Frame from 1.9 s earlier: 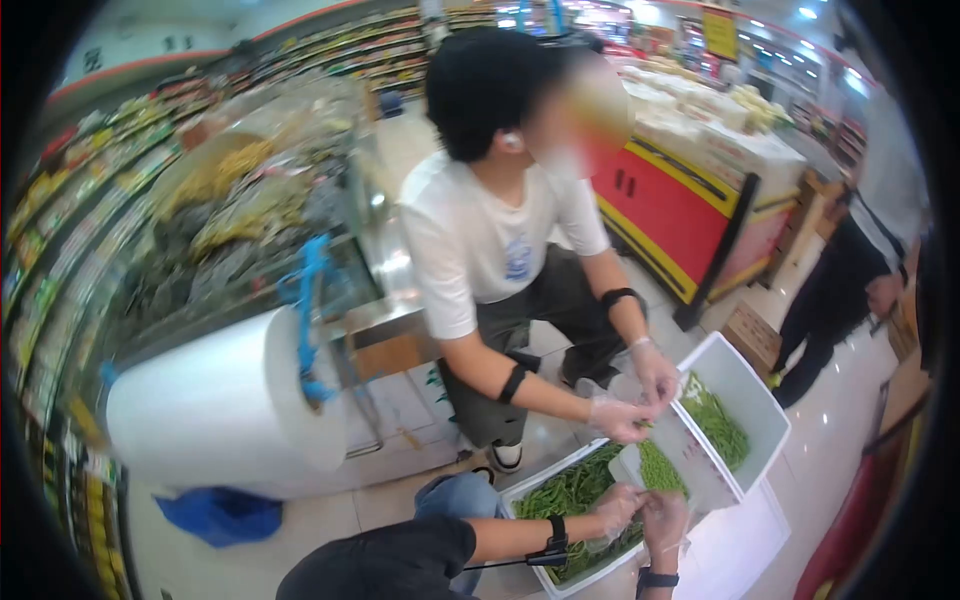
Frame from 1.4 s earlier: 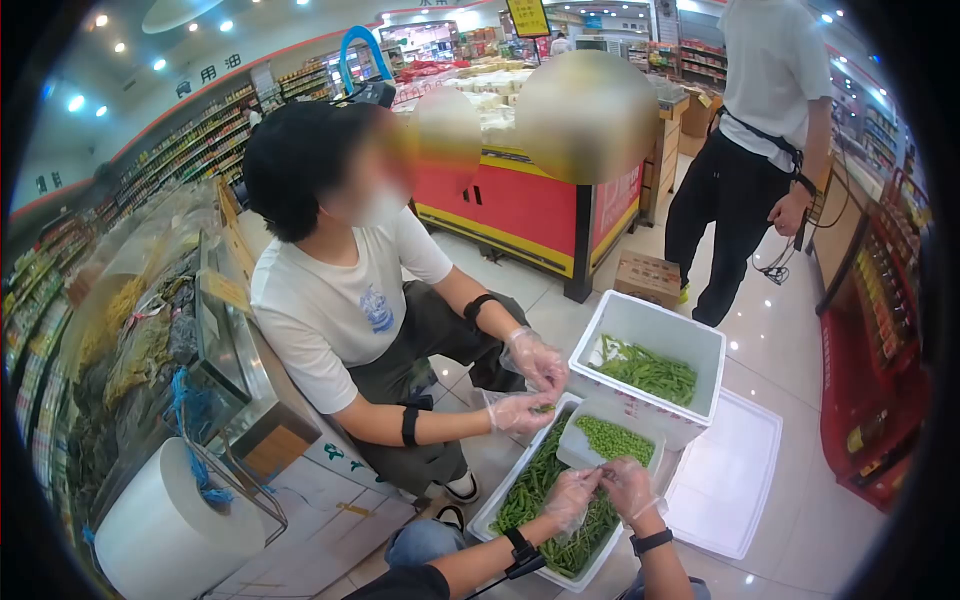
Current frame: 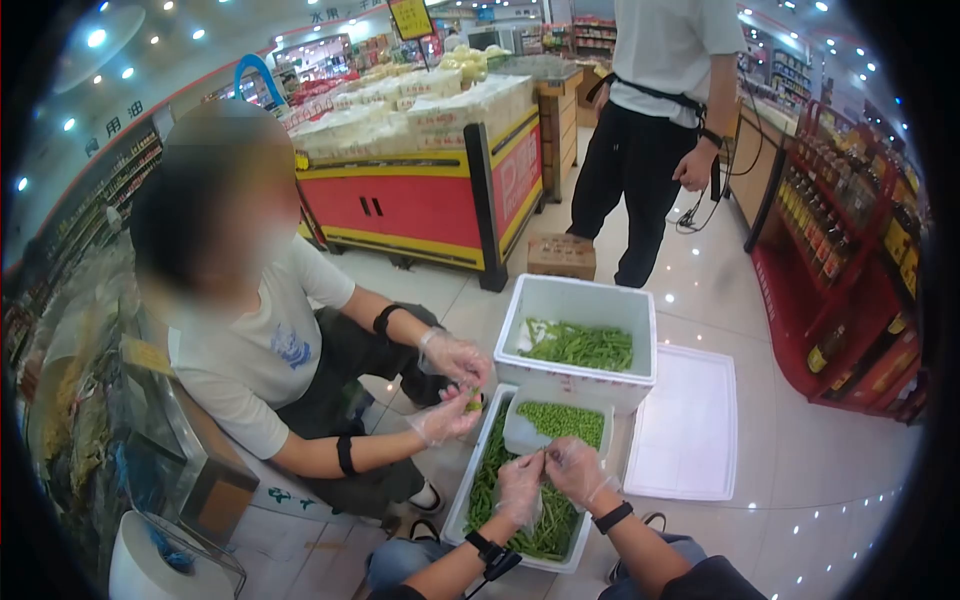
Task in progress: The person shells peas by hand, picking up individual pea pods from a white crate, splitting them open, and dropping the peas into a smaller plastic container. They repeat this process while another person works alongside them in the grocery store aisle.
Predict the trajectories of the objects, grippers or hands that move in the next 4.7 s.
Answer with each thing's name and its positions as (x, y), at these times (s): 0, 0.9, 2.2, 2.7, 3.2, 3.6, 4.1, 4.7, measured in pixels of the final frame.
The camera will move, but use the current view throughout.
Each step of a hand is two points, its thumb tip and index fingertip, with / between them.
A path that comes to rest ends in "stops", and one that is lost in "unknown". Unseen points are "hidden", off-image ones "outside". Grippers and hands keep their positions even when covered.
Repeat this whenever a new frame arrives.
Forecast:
left hand: (541, 454)/(549, 456) (546, 464)/(551, 464) (534, 448)/(538, 450) (531, 445)/(539, 447) (537, 453)/(541, 454) (534, 454)/(539, 455) (523, 442)/(532, 441) (521, 445)/(525, 442)
right hand: (550, 459)/(552, 453) (553, 459)/(552, 453) (547, 464)/(545, 457) (551, 465)/(546, 458) (547, 472)/(549, 468) (547, 474)/(546, 463) (567, 437)/(566, 437) (541, 461)/(537, 463)

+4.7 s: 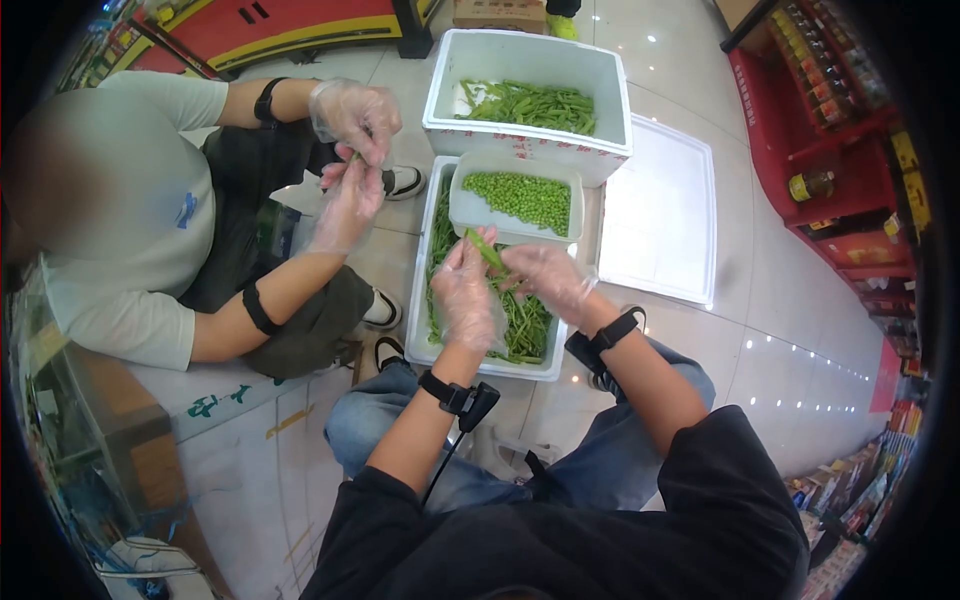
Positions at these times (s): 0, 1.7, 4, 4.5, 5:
left hand: (475, 237)/(479, 230) (538, 293)/(541, 306) unknown
right hand: (506, 257)/(500, 258) (580, 253)/(579, 258) unknown

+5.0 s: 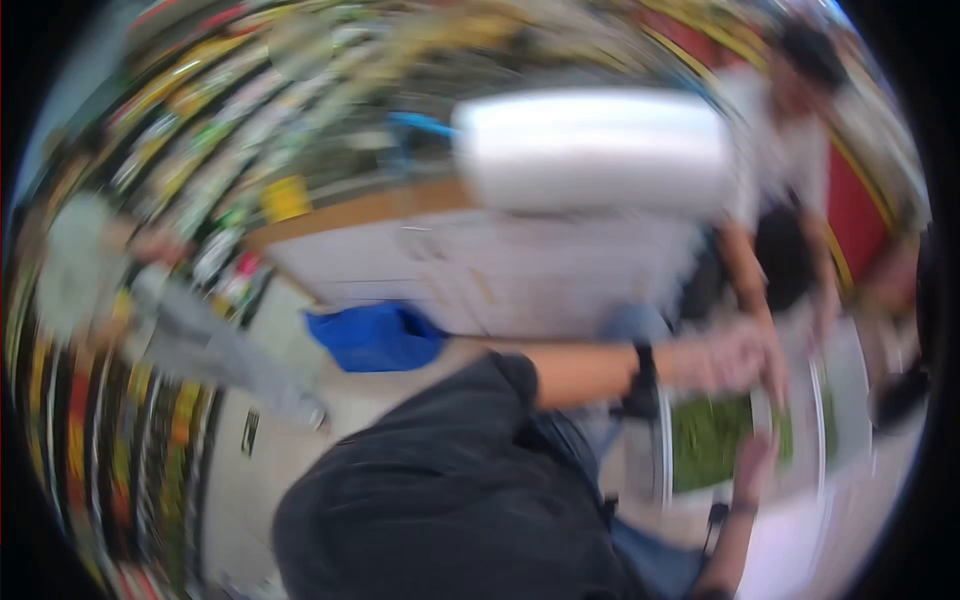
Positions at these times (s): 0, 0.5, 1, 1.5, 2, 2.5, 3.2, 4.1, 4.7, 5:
green pea pod: hidden hidden hidden hidden hidden (758, 439) (802, 444) (807, 437) (802, 434) (800, 431)
left hand: (775, 346)/(767, 374) (768, 445)/(755, 443) (708, 474)/(699, 472) (691, 464)/(683, 460) (692, 462)/(686, 460) (758, 433)/(768, 427) (796, 440)/(791, 445) (804, 430)/(803, 430) stops
right hand: (772, 438)/(762, 432) (791, 451)/(773, 445) (711, 471)/(706, 475) (733, 465)/(739, 460) (728, 450)/(730, 450) (752, 447)/(752, 451) (804, 447)/(803, 447) (813, 446)/(808, 447) (804, 447)/(797, 444) (803, 445)/(796, 444)

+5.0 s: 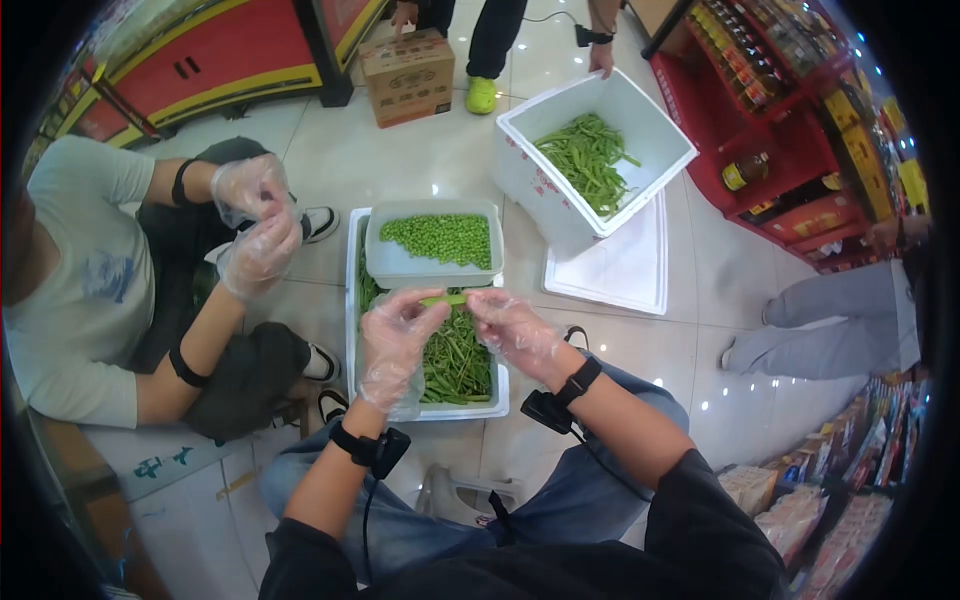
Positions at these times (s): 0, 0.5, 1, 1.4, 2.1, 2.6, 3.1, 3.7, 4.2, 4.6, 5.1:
left hand: (442, 310)/(437, 293) (421, 290)/(421, 286) (434, 296)/(433, 294) (435, 297)/(434, 295) (433, 294)/(431, 294) (431, 292)/(430, 292) (442, 299)/(442, 298) stops
right hand: (472, 297)/(465, 297) (506, 271)/(490, 278) (492, 278)/(477, 284) (483, 287)/(473, 291) (482, 293)/(470, 296) (480, 295)/(467, 300) (475, 299)/(463, 301) (466, 311)/(460, 311) stops

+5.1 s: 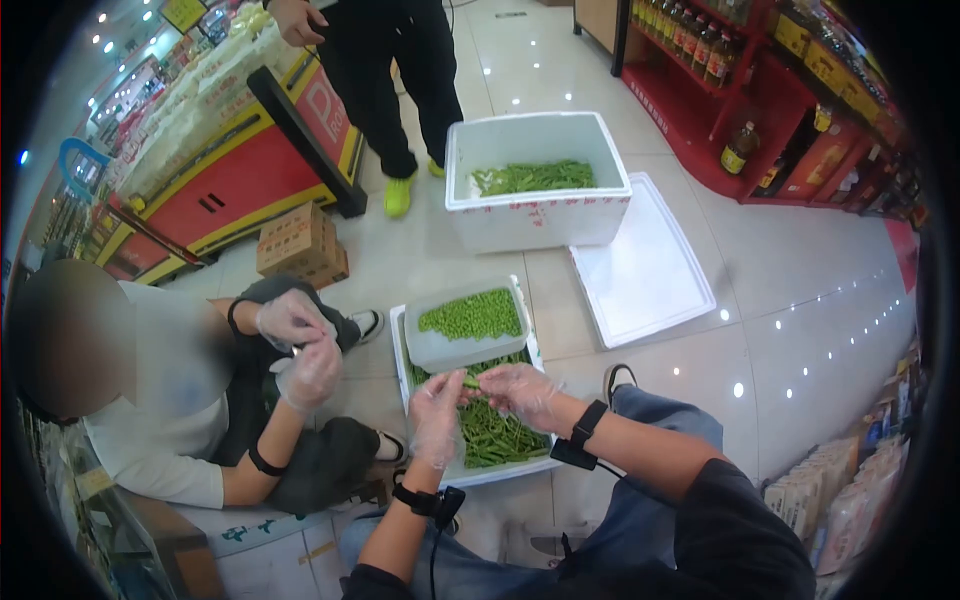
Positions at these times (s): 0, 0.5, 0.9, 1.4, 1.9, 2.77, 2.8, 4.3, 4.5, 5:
left hand: (460, 374)/(467, 375) (462, 375)/(467, 377) (460, 374)/(464, 379) (463, 377)/(468, 381) (462, 377)/(463, 385) (464, 374)/(468, 379) (464, 374)/(469, 379) (461, 375)/(471, 369) (431, 385)/(443, 387) (401, 446)/(404, 447)
right hand: (482, 384)/(478, 384) (480, 384)/(477, 386) (481, 382)/(476, 385) (484, 385)/(478, 387) (484, 388)/(482, 394) (482, 386)/(483, 389) (482, 386)/(483, 390) (482, 388)/(479, 390) (498, 394)/(496, 391) (538, 419)/(558, 405)

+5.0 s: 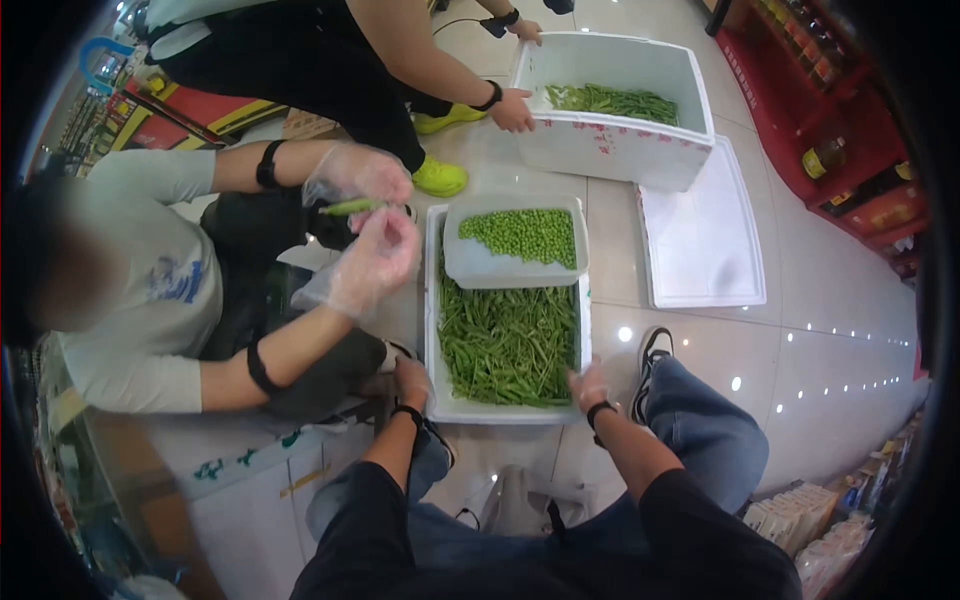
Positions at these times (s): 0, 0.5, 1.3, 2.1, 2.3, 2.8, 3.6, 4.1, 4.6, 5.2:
clear plastic container of shelled peas: (514, 240) (514, 240) (514, 240) (559, 263) (557, 262) stops
deep white foam box of empty pods: (612, 108) (612, 108) (612, 108) (612, 108) (612, 108) (612, 108) (612, 108) (557, 126) (545, 123) (534, 197)
left hand: (411, 365)/(413, 367) (417, 355)/(416, 356) (413, 325)/(409, 316) (413, 299)/(410, 295) (393, 327)/(387, 324) (390, 352)/(391, 353) (388, 348)/(383, 346) (384, 352)/(380, 352) (374, 340)/(371, 341) (493, 401)/(507, 401)
right hand: (569, 368)/(593, 357) (577, 363)/(587, 356) (562, 361)/(576, 356) (543, 389)/(560, 390) (611, 345)/(623, 351) (629, 259)/(617, 259) (625, 180)/(635, 147) (619, 168)/(608, 153) (609, 172)/(601, 132) (503, 418)/(504, 388)

